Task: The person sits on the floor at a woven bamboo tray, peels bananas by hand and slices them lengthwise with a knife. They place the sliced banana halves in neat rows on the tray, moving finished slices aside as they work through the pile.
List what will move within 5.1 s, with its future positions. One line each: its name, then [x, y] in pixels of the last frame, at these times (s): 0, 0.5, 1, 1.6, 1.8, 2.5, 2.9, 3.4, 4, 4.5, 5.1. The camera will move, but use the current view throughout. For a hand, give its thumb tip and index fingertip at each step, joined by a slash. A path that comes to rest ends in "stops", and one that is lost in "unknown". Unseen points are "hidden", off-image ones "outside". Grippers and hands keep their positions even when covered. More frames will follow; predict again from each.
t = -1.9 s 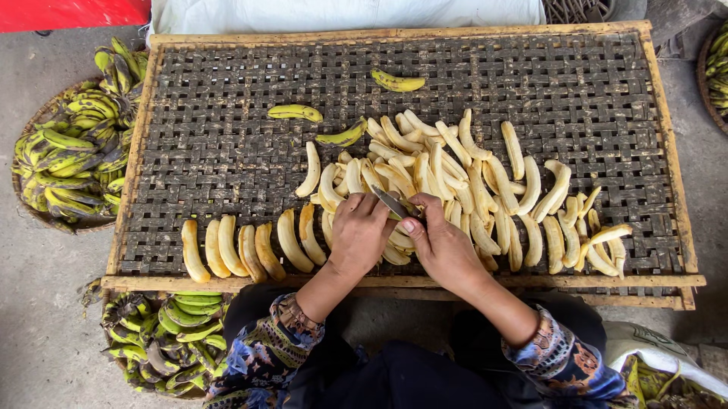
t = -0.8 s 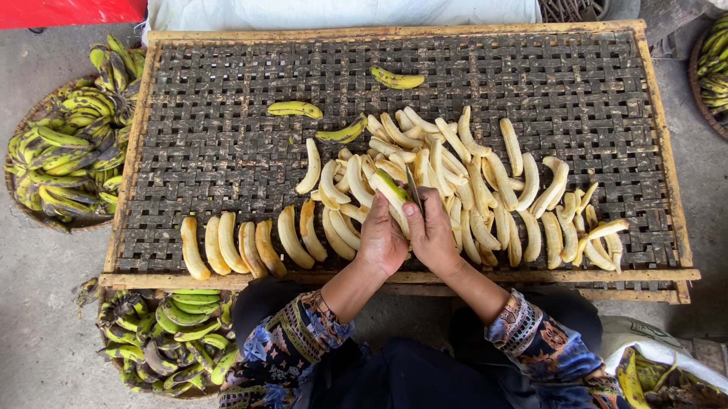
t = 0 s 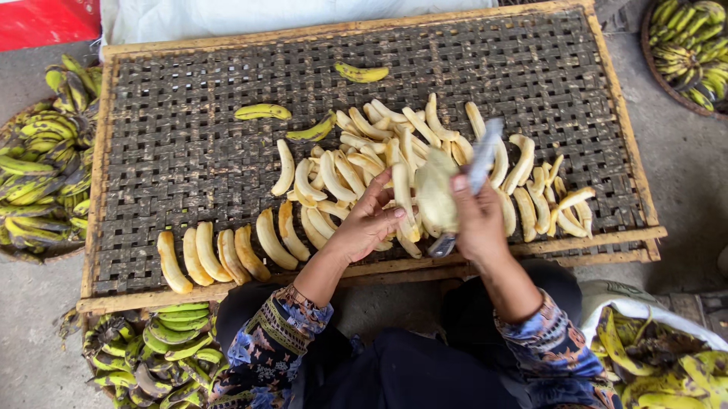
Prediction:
small kitchen knife: [478, 168] hidden hidden [346, 228] [345, 224] [343, 196] [351, 178] [400, 104] [402, 117] [359, 177] [341, 206]
small banana: [404, 202] [352, 205] [346, 200] [333, 188] [336, 186] [362, 211] [359, 206] hidden hidden hidden hidden
small banana: [314, 131] [314, 131] [314, 131] [314, 131] [314, 131] [314, 131] [314, 131] [314, 131] [304, 110] [335, 188] [341, 184]
banana peel: [437, 191] [686, 354] [665, 340] [637, 335] stops
left hand: [403, 210]/[395, 167] [335, 177]/[347, 171] [321, 170]/[332, 162] [303, 163]/[319, 159] [307, 166]/[322, 162] [340, 174]/[355, 179] [345, 175]/[363, 165] [331, 107]/[339, 105] [310, 111]/[304, 90] [337, 168]/[331, 147] [322, 171]/[320, 171]
right hand: [457, 181]/[452, 182] [683, 345]/[705, 366] [717, 337]/[712, 343] [358, 242]/[356, 210] [359, 238]/[358, 205] [368, 214]/[366, 188] [369, 194]/[364, 173] [423, 135]/[401, 93] [411, 137]/[410, 103] [368, 189]/[360, 159] [355, 217]/[359, 178]

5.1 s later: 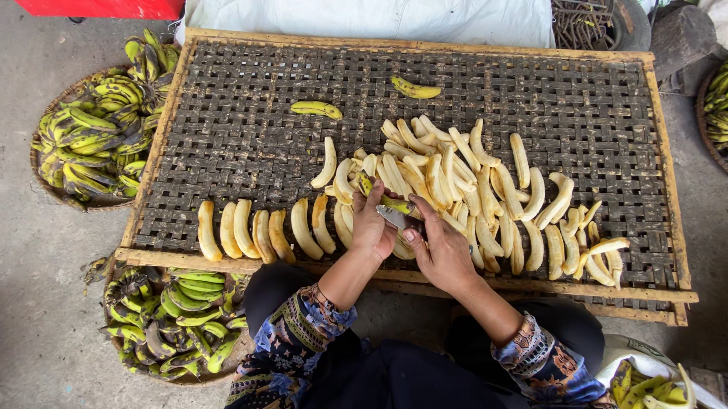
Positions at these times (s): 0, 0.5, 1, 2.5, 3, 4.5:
small kitchen knife: [395, 218] [395, 226] [523, 175] [541, 209] hidden [383, 256]
small banana: [388, 199] [397, 198] [416, 239] [415, 239] [373, 222] [379, 224]
left hand: [379, 183]/[376, 183] [392, 180]/[395, 162] [418, 232]/[426, 208] [413, 221]/[429, 199] [364, 195]/[376, 192] [358, 192]/[368, 191]
right hand: [406, 231]/[417, 196] [407, 236]/[412, 213] [524, 181]/[522, 168] [509, 208]/[509, 209] outside [390, 272]/[393, 243]

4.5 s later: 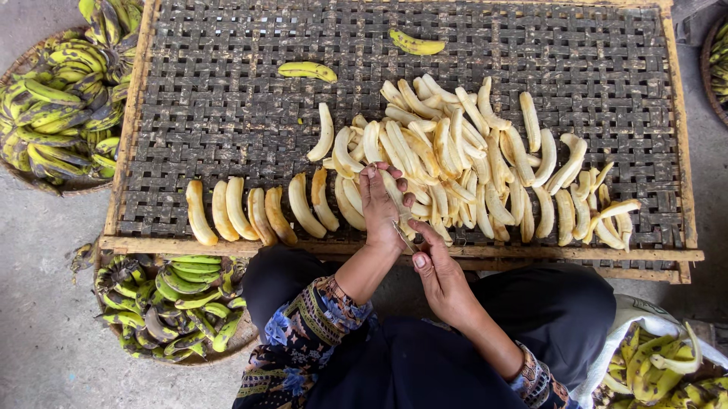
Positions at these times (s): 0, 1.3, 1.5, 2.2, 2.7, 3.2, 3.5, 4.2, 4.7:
small kitchen knife: [405, 237] [412, 187] [417, 181] [508, 124] [490, 141] [449, 188] [452, 188] [612, 134] [445, 187]
small banana: [395, 202] [412, 219] [411, 216] hidden hidden hidden hidden hidden hidden
small banana: [307, 70] [307, 70] [307, 70] [307, 70] [320, 61] [432, 171] [428, 174] [418, 212] [427, 195]
left hand: [373, 169]/[382, 168] [411, 179]/[424, 179] [396, 179]/[421, 176] [335, 75]/[334, 33] [333, 61]/[318, 47] [416, 157]/[426, 159] [422, 170]/[431, 165] [444, 205]/[442, 188] [421, 179]/[426, 169]
right hand: [414, 255]/[415, 224] [428, 207]/[432, 182] [439, 208]/[423, 180] [513, 143]/[520, 116] [496, 159]/[504, 132] [455, 201]/[468, 162] [461, 205]/[471, 177] [607, 157]/[595, 142] [433, 198]/[446, 183]

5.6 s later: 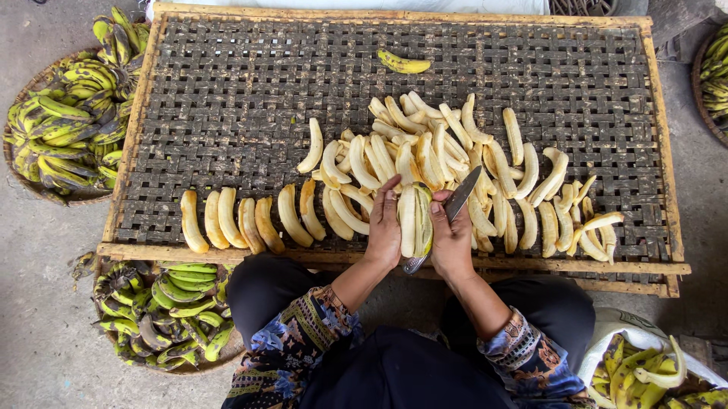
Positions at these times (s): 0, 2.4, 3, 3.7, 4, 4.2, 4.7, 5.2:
small kitchen knife: [458, 198] hidden [376, 250] [385, 216] [390, 211] [392, 207] [419, 180] [515, 136]
small banana: [411, 222] [386, 218] [377, 215] [396, 231] [397, 232] [396, 233] [389, 227] hidden
left hand: [390, 193]/[401, 180] [369, 181]/[384, 180] [355, 185]/[368, 185] [380, 194]/[393, 197] [388, 191]/[400, 197] [391, 196]/[402, 197] [374, 182]/[403, 186] [375, 113]/[374, 114]
right hand: [432, 204]/[434, 198] [666, 345]/[680, 303] [384, 260]/[387, 230] [404, 233]/[406, 207] [406, 229]/[409, 202] [405, 225]/[409, 201] [431, 197]/[414, 173] [517, 151]/[521, 131]

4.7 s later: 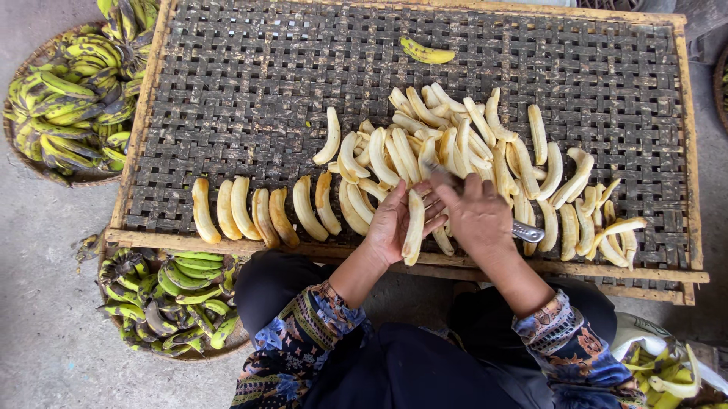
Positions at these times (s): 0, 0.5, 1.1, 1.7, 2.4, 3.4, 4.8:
small kitchen knife: [446, 180] [552, 138] [558, 136] [493, 171] [429, 212] [462, 191] [492, 204]
small banana: [427, 53] [427, 53] [433, 47] [450, 175] [410, 181] [446, 217] [447, 224]
left hand: [400, 180]/[429, 185] [400, 107]/[398, 108] [434, 55]/[432, 41] [469, 158]/[470, 155] [407, 167]/[405, 168] [446, 193]/[452, 183] [428, 195]/[430, 184]
right hand: [458, 198]/[441, 172] [554, 155]/[559, 134] [555, 149]/[566, 126] [501, 185]/[503, 146] [440, 227]/[448, 183] [479, 205]/[473, 197] [470, 203]/[468, 201]

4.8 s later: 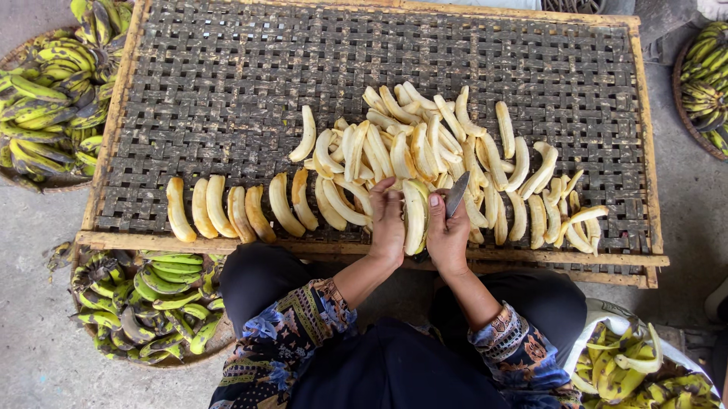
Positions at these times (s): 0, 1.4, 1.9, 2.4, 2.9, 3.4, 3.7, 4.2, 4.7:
small kitchen knife: [455, 198] hidden [418, 266] [392, 242] [391, 234] [392, 210] [392, 203] [401, 192] hidden
small banana: [414, 218] [368, 205] [389, 209] [386, 207] [389, 210] [396, 216] [397, 223] [399, 226] [395, 240]
left hand: [396, 191]/[398, 181] [352, 173]/[367, 168] [366, 172]/[376, 172] [360, 172]/[372, 172] [363, 172]/[375, 173] [376, 176]/[388, 179] [384, 185]/[396, 188] [391, 187]/[412, 188] [399, 200]/[411, 206]
right hand: [434, 197]/[433, 196] outside [424, 277]/[424, 244] [398, 254]/[402, 223] [400, 247]/[406, 220] [403, 232]/[410, 207] [405, 224]/[411, 200] [414, 214]/[414, 196] [541, 179]/[548, 157]

